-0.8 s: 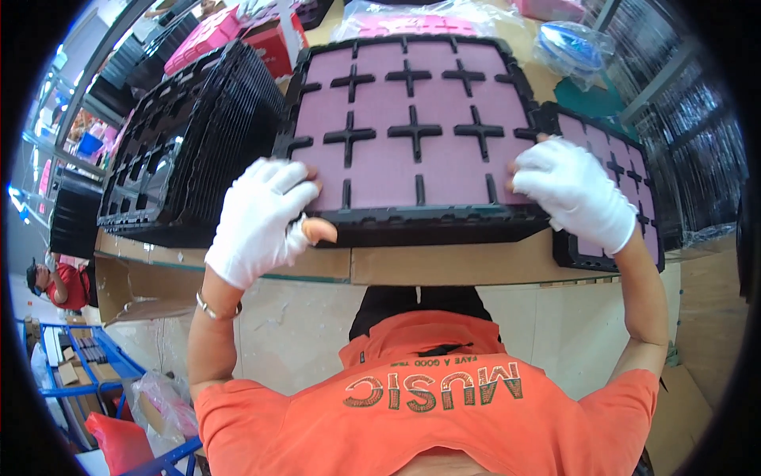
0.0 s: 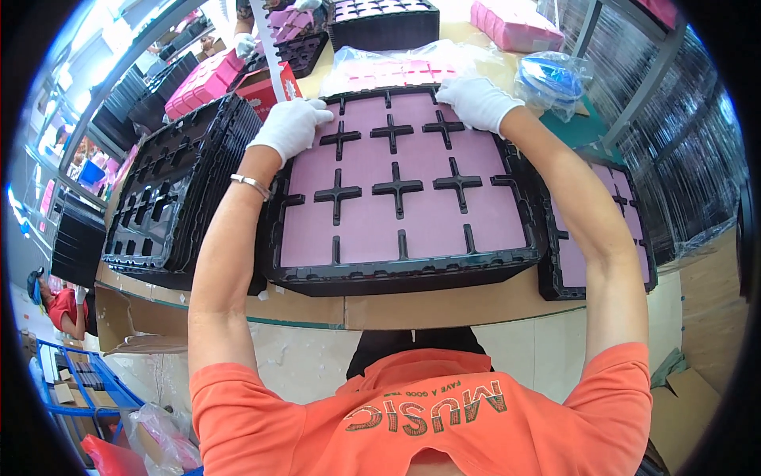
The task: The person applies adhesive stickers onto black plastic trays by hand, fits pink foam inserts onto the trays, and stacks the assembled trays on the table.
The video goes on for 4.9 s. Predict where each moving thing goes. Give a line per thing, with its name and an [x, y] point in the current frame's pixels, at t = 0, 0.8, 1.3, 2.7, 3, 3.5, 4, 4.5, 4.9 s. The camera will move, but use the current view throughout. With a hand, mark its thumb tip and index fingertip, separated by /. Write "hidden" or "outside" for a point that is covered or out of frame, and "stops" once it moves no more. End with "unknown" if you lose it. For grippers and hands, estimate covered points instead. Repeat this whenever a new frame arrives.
black plastic tray with pink foam inserts: [397, 184] [402, 189] [415, 177] [585, 223] [594, 223] [566, 218] stops
long white adhesive sticker strip: [269, 54] [269, 54] [269, 54] [269, 54] [269, 54] [269, 54] [269, 54] [272, 50] [248, 81]
left hand: [313, 125]/[326, 122] [272, 177]/[277, 180] [255, 163]/[262, 158] [545, 215]/[538, 208] [391, 60]/[387, 55] [269, 205]/[264, 190] [281, 85]/[275, 81] [300, 101]/[288, 92] [254, 136]/[255, 129]
right hand: [468, 110]/[451, 104] [527, 152]/[524, 159] [531, 147]/[533, 154] [649, 228]/[647, 222] [622, 177]/[616, 168] [508, 135]/[499, 124] [398, 70]/[392, 64] outside outside

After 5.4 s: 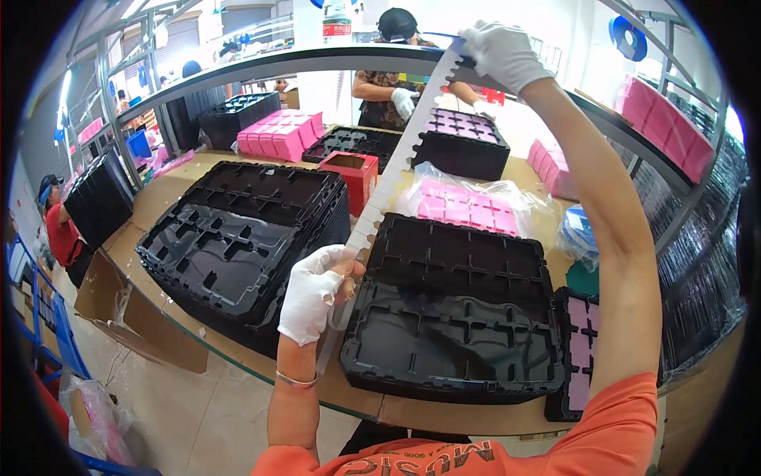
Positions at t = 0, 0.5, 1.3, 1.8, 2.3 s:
long white adhesive sticker strip: [394, 170] [383, 204] [400, 298] [398, 285] [330, 349]
left hand: [352, 258]/[356, 256] [354, 272]/[364, 272] [397, 294]/[401, 288] [378, 280]/[375, 279] [360, 268]/[361, 260]
right hand: [470, 45]/[467, 28] [519, 61]/[511, 47] [409, 277]/[408, 279] [408, 273]/[411, 287] [395, 323]/[408, 314]

